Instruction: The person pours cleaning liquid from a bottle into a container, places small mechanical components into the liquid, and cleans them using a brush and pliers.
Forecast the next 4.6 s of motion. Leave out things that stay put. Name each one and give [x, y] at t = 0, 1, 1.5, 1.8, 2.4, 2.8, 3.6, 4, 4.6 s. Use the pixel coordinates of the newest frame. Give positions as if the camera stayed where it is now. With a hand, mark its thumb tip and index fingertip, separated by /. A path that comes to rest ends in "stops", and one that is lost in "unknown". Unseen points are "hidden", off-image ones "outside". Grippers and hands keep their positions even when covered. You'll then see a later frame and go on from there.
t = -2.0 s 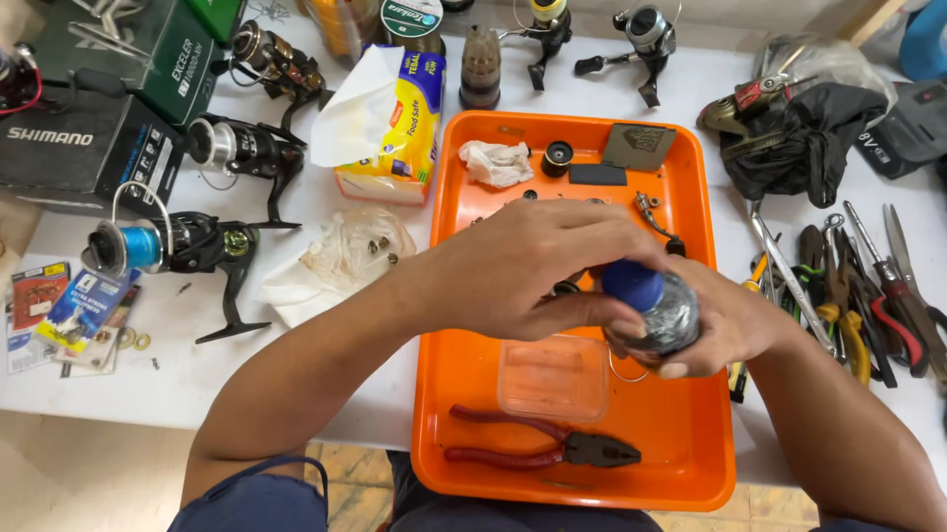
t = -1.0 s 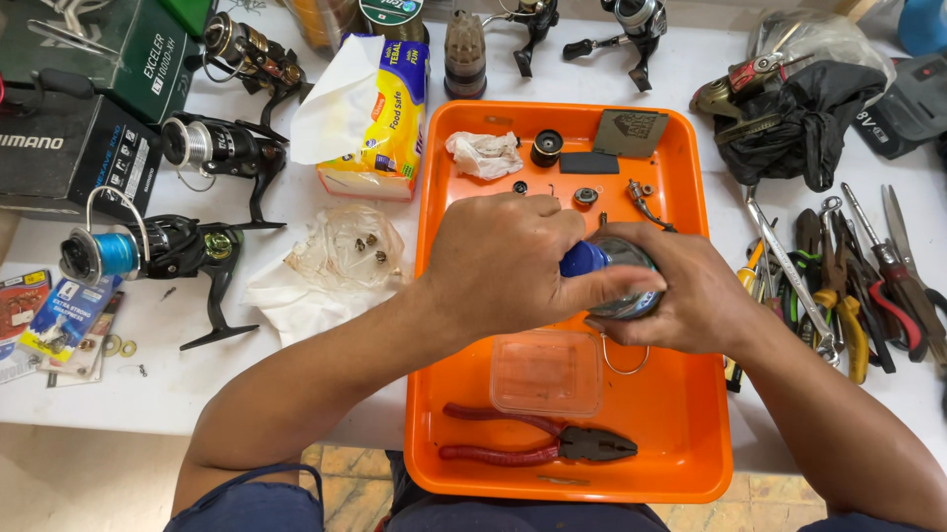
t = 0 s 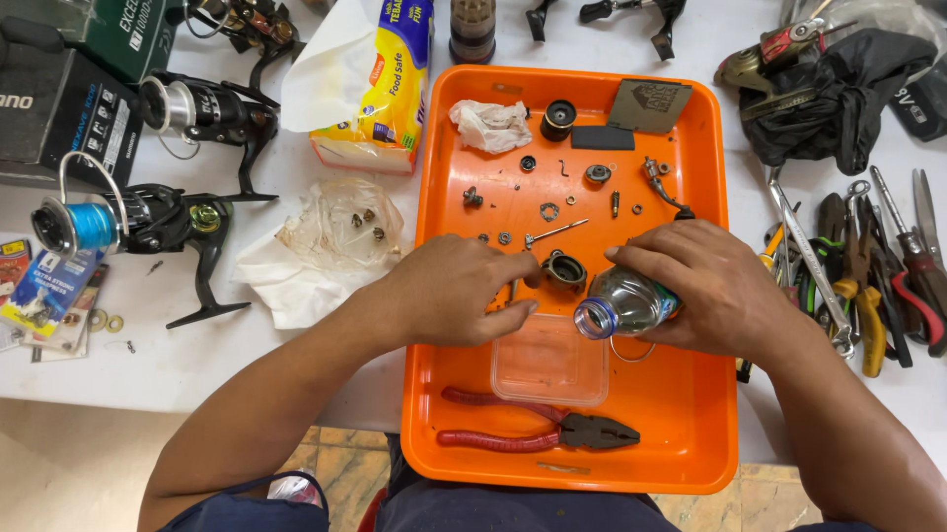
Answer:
clear plastic bottle: [633, 300] [627, 292] [627, 292] [628, 291] [629, 290] [628, 290] [622, 245] [648, 275] [640, 276]
blue bottle cap: hidden hidden hidden [509, 248] [522, 251] [535, 250] [565, 223] [626, 243] [596, 200]
left hand: [529, 306]/[529, 287] [523, 291]/[509, 284] [502, 267]/[523, 258] [516, 258]/[551, 243] [538, 273]/[545, 231] [542, 270]/[558, 236] [592, 251]/[593, 202] [614, 259]/[650, 240] [590, 215]/[627, 207]
right hand: [617, 321]/[614, 254] [628, 292]/[618, 251] [632, 295]/[618, 250] [626, 297]/[618, 250] [640, 289]/[620, 251] [614, 302]/[618, 246] [594, 260]/[628, 195] [641, 332]/[593, 266] [684, 280]/[559, 288]

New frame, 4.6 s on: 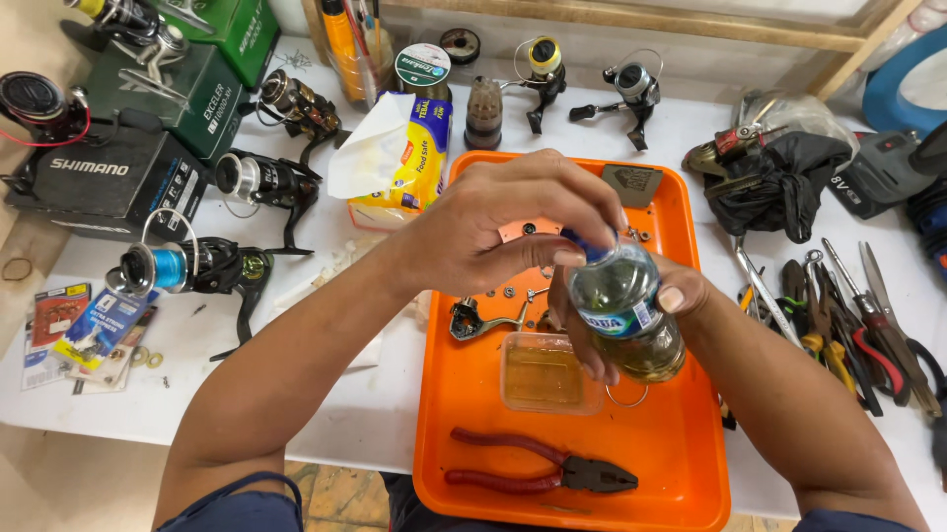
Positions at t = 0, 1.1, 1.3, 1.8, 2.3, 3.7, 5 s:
clear plastic bottle: [624, 307] [271, 11] [289, 28] [301, 51] hidden hidden hidden
blue bottle cap: [586, 241] outside outside hidden hidden hidden hidden
curved metal reel bail wire: [627, 395] [627, 395] [627, 395] [627, 395] [627, 395] [627, 395] [550, 376]
left hand: [582, 250]/[608, 246] outside outside outside [498, 125]/[496, 149] [522, 301]/[514, 296] [527, 342]/[526, 331]
right hand: [657, 308]/[560, 321] [655, 312]/[618, 200] [643, 326]/[611, 221] [603, 339]/[590, 247] [595, 309]/[616, 294] [654, 392]/[655, 360] [575, 363]/[577, 345]

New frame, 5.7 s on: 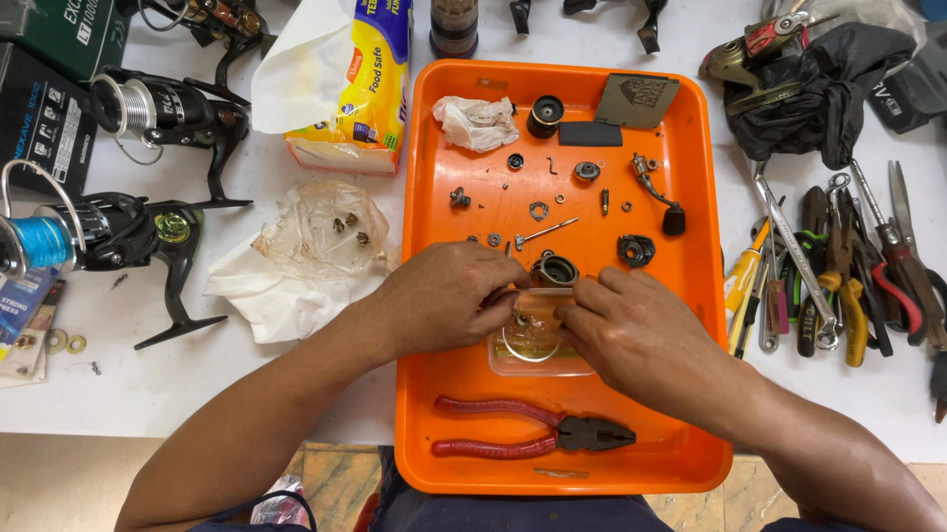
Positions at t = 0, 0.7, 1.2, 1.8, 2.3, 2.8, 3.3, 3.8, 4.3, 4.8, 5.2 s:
curved metal reel bail wire: [531, 338] [543, 330] [561, 320] [553, 322] [542, 333] [545, 332] [554, 339] [554, 313] [544, 309] [567, 306] [569, 323]
left hand: [518, 296]/[524, 290] [510, 296]/[514, 290] [502, 301]/[493, 302] [509, 323]/[496, 316] [508, 322]/[496, 315] [507, 322]/[497, 317] [504, 322]/[503, 303] [547, 297]/[548, 304] [530, 278]/[534, 296] [547, 322]/[553, 325] [528, 358]/[556, 353]
right hand: [563, 327]/[571, 320] [577, 347]/[582, 354] [576, 352]/[595, 348] [563, 357]/[591, 349] [546, 370]/[577, 368] [552, 361]/[582, 359] [572, 322]/[584, 347] [589, 268]/[580, 304] [563, 340]/[556, 334] [570, 292]/[589, 323] [583, 299]/[590, 339]

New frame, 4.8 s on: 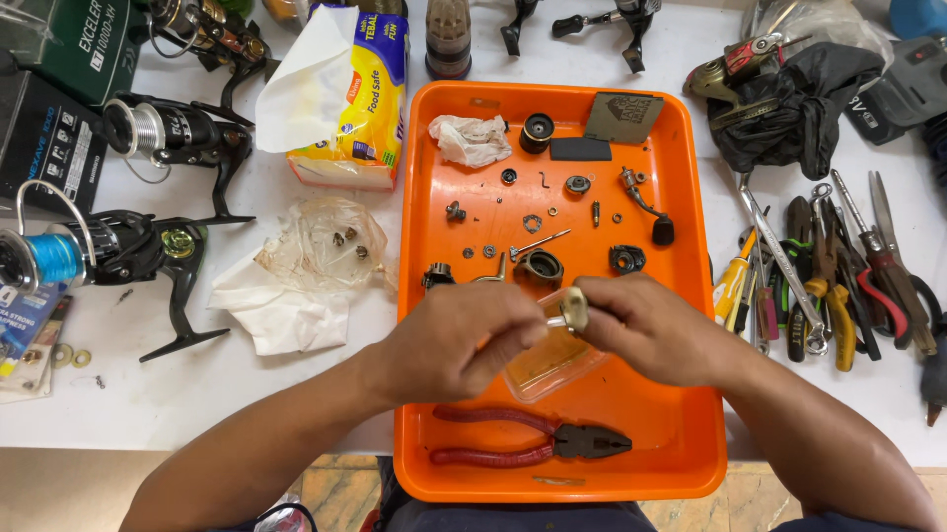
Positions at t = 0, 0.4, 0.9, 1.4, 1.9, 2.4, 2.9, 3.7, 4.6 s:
curved metal reel bail wire: [559, 315] [561, 331] [561, 330] [549, 311] [530, 317] [530, 317] [553, 312] [512, 348] [538, 328]
left hand: [541, 330]/[546, 333] [522, 363]/[549, 360] [523, 357]/[552, 358] [527, 317]/[527, 328] [513, 283]/[520, 302] [514, 280]/[523, 293] [541, 312]/[519, 324] [514, 293]/[517, 249] [545, 344]/[551, 308]
right hand: [563, 301]/[582, 331] [576, 309]/[584, 347] [579, 309]/[589, 345] [568, 325]/[579, 333] [556, 339]/[563, 333] [554, 337]/[552, 332] [597, 296]/[592, 332] [552, 358]/[554, 348] [577, 304]/[577, 296]

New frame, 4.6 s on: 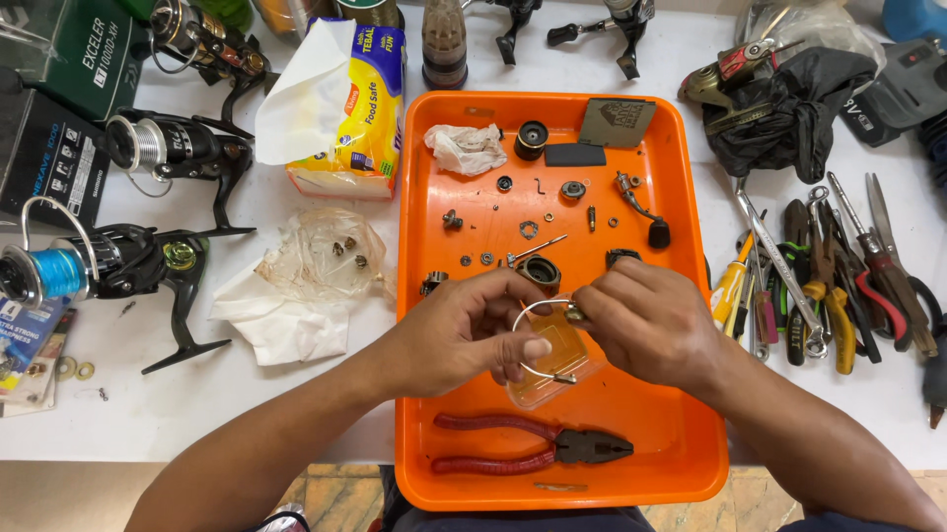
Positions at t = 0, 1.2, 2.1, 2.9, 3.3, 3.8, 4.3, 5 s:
curved metal reel bail wire: [536, 337] [551, 326] [551, 339] [526, 316] [533, 318] [541, 321] [540, 331] [537, 322]
left hand: [543, 353]/[549, 316] [528, 323]/[542, 326] [526, 341]/[537, 347] [522, 306]/[523, 312] [526, 309]/[527, 315] [520, 317]/[535, 332] [517, 323]/[525, 338] [525, 316]/[531, 328]
right hand: [575, 313]/[575, 304] [581, 298]/[581, 342] [560, 306]/[571, 358] [565, 305]/[570, 309] [565, 306]/[559, 306] [571, 279]/[582, 343] [563, 331]/[553, 354] [562, 317]/[553, 306]

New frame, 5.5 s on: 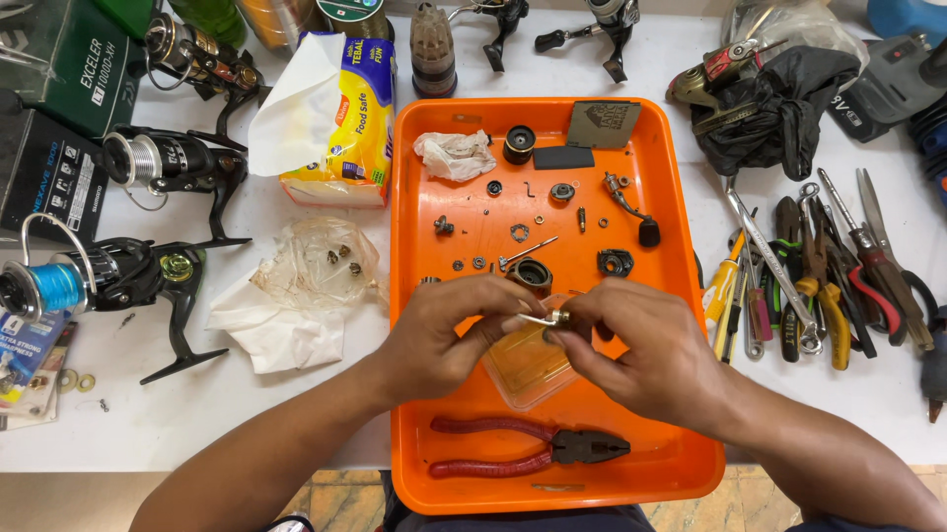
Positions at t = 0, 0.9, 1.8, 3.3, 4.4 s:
curved metal reel bail wire: [539, 321] [529, 320] [516, 312] [510, 300] [513, 303]
left hand: [520, 309]/[532, 314] [522, 309]/[532, 317] [501, 296]/[517, 302] [493, 286]/[500, 299] [492, 291]/[502, 303]
right hand: [558, 326]/[561, 320] [542, 338]/[557, 334] [522, 369]/[528, 354] [557, 331]/[539, 295] [554, 362]/[523, 328]

